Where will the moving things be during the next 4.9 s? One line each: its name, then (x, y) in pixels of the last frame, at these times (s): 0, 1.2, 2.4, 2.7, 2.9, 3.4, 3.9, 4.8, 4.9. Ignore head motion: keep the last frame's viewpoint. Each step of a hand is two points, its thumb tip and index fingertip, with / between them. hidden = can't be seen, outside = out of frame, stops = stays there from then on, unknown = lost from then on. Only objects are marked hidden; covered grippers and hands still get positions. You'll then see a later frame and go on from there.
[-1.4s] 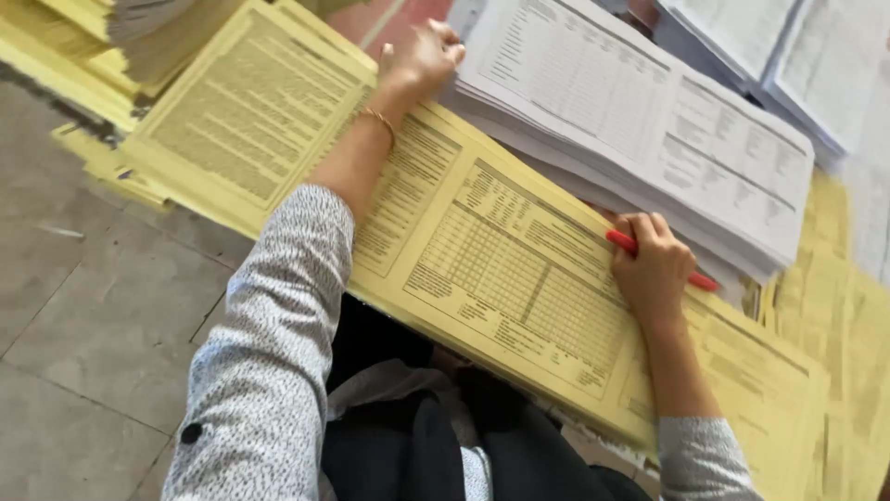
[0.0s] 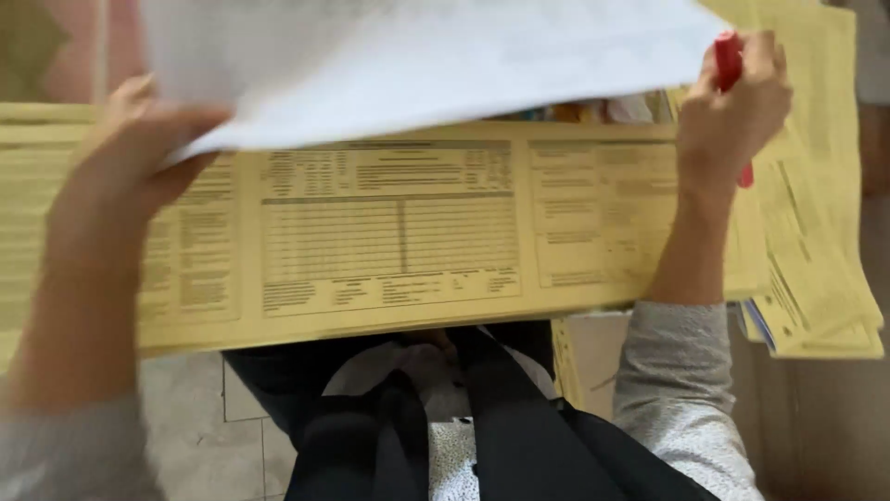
red marker pen: (736, 106) (802, 268) (791, 259) (799, 234) (795, 255) (730, 241) (754, 244) (666, 282) (671, 285)
white printed form: (438, 70) (536, 209) (533, 203) (534, 209) (525, 211) (514, 211) (515, 212) (520, 218) (521, 219)
long yellow form booklet: (396, 230) (396, 230) (396, 230) (396, 230) (396, 230) (654, 219) (661, 217) (626, 206) (625, 210)
left hand: (224, 150)/(233, 114) (375, 251)/(345, 191) (443, 267)/(427, 216) (446, 264)/(439, 219) (429, 277)/(487, 244) (659, 233)/(655, 224) (673, 232)/(668, 235) (610, 234)/(614, 229) (615, 235)/(623, 230)
right hand: (724, 51)/(722, 64) (766, 228)/(775, 226) (750, 229)/(763, 221) (743, 235)/(764, 219) (737, 236)/(754, 222) (674, 249)/(691, 210) (694, 242)/(700, 221) (620, 255)/(641, 236) (616, 269)/(643, 246)

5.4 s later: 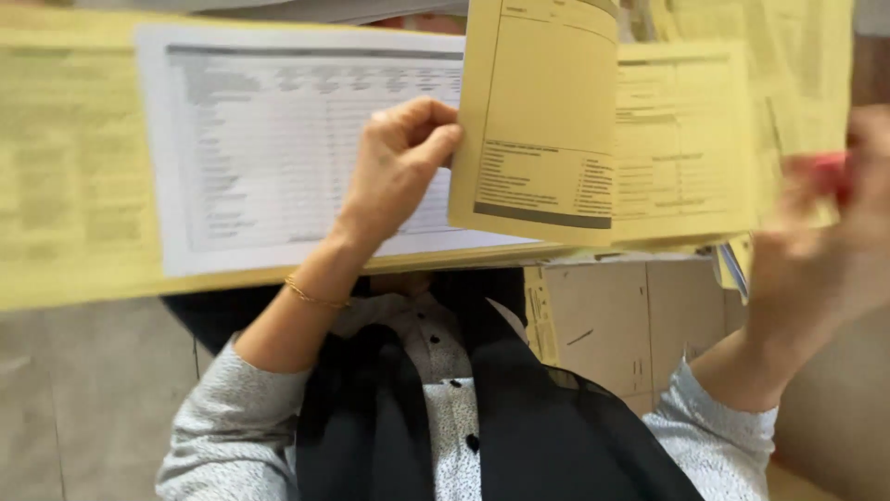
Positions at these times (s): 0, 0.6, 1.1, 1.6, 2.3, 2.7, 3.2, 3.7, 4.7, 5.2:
red marker pen: (829, 175) (583, 219) (578, 223) (587, 172) (500, 176) (526, 183) (556, 118) (546, 133) (746, 174) (841, 194)
white printed form: (341, 146) (335, 148) (377, 150) (249, 233) hidden hidden hidden hidden hidden hidden
long yellow form booklet: (535, 118) (536, 121) (556, 135) (392, 131) (330, 161) (345, 151) (335, 154) (332, 146) (794, 100) (794, 100)
left hand: (459, 133)/(469, 140) (467, 159)/(477, 161) (498, 152)/(519, 153) (261, 133)/(265, 140) (184, 162)/(181, 150) (331, 210)/(368, 132) (394, 206)/(376, 136) (370, 195)/(341, 132) outside unknown
right hand: (826, 164)/(832, 122) (516, 206)/(512, 149) (523, 209)/(543, 160) (541, 173)/(537, 130) (465, 186)/(461, 136) (480, 187)/(484, 153) (520, 105)/(496, 101) (511, 141)/(489, 111) (875, 274)/(866, 292) (825, 186)/(825, 175)

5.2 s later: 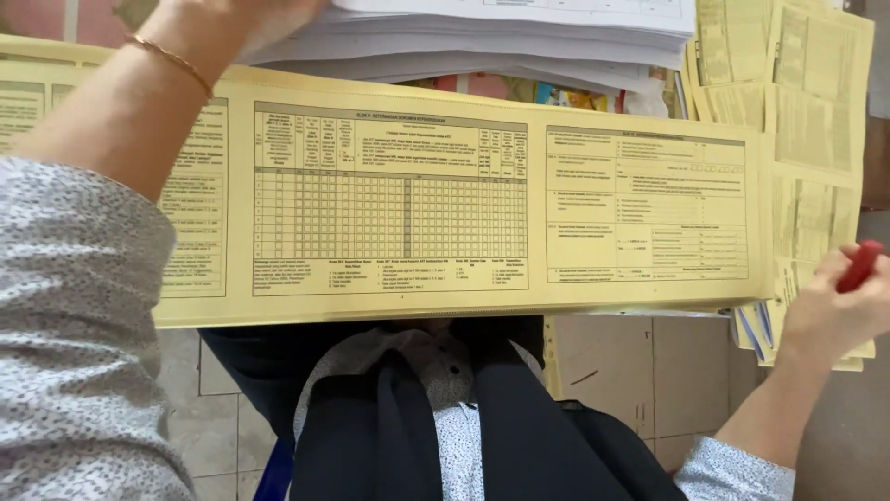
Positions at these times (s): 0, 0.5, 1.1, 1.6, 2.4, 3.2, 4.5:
red marker pen: (859, 267) (757, 274) (789, 261) (791, 260) (788, 264) (733, 129) (819, 243)
white printed form: hidden hidden (521, 199) (539, 196) (540, 199) (526, 201) (513, 196)
long yellow form booklet: (392, 202) (392, 202) (392, 202) (392, 202) (392, 202) (392, 202) (773, 230)
right hand: (844, 258)/(844, 247) (740, 223)/(720, 217) (748, 230)/(769, 225) (759, 232)/(779, 223) (753, 231)/(770, 230) (693, 160)/(710, 132) (734, 244)/(770, 229)

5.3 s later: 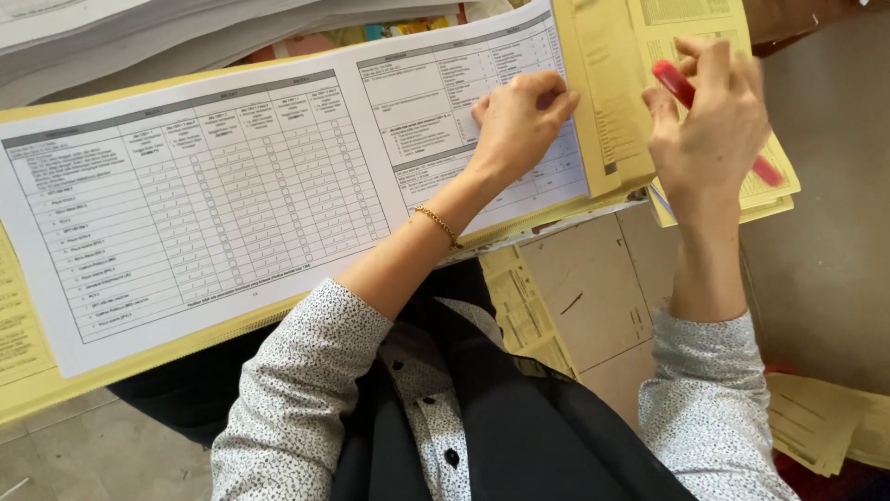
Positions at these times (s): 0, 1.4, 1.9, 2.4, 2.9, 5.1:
red marker pen: (715, 121) (601, 118) (392, 166) (370, 170) (399, 178) (811, 191)
white printed form: (370, 150) (287, 178) (9, 201) hidden hidden hidden
long yellow form booklet: (598, 97) (468, 99) (247, 179) (229, 194) (176, 214) (649, 41)
left hand: (576, 95)/(568, 118) (402, 109)/(405, 132) (58, 241)/(60, 206) (68, 243)/(49, 217) (338, 258)/(312, 188) unknown
right hand: (630, 93)/(661, 72) (553, 140)/(549, 111) (371, 196)/(342, 136) (347, 209)/(327, 151) (348, 212)/(334, 160) (797, 183)/(801, 190)

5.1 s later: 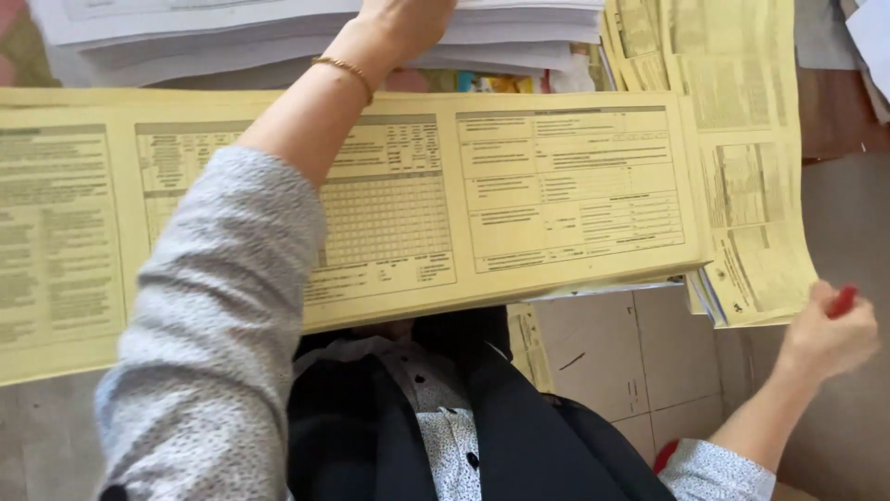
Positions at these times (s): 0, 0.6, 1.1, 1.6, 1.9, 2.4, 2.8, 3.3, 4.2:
red marker pen: (841, 302) (699, 240) (696, 194) (660, 222) (676, 218) (682, 246) (696, 202) (757, 237) (709, 216)
white printed form: hidden hidden (333, 45) (368, 196) (395, 195) (425, 134) (397, 102) (484, 191) (463, 176)
right hand: (829, 292)/(831, 299) (670, 198)/(674, 193) (668, 186)/(659, 190) (643, 156)/(657, 186) (640, 185)/(648, 183) (736, 216)/(746, 212) (673, 168)/(696, 199) (720, 184)/(727, 184) (673, 184)/(678, 177)

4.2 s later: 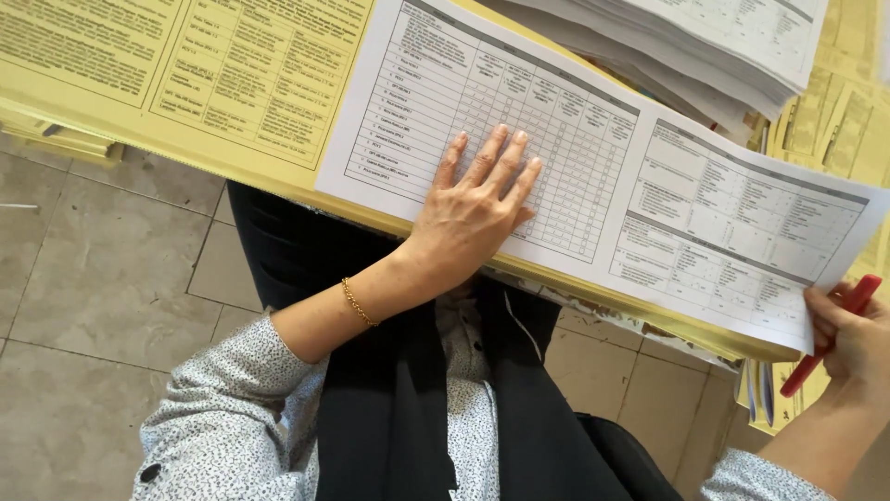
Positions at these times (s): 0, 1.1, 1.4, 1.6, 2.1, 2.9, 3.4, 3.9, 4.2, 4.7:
red marker pen: (830, 335) (857, 184) (861, 296) (856, 303) (865, 224) (881, 334) (867, 300) outside (831, 297) (854, 310)
white printed form: (626, 195) (619, 188) (618, 187) (614, 187) (617, 186) (618, 187) (629, 183) (620, 179) (618, 176) (628, 177)
long yellow form booklet: (285, 90) (285, 90) (285, 90) (285, 90) (285, 90) (853, 286) (785, 251) (774, 252) (774, 242) (773, 244)
left hand: (533, 212)/(538, 159) (531, 208)/(541, 162) (525, 210)/(557, 173) (520, 208)/(557, 173) (523, 209)/(556, 177) (598, 213)/(643, 196) (872, 261)/(796, 249) (807, 237)/(766, 248) (802, 238)/(766, 251) (832, 246)/(787, 256)
right hand: (806, 291)/(815, 287) (794, 211)/(842, 189) (819, 261)/(827, 261) (820, 263)/(829, 266) (802, 223)/(837, 220) (844, 287)/(852, 274) (783, 281)/(834, 266) (828, 272)/(867, 268) (786, 272)/(813, 275) (798, 277)/(804, 279)

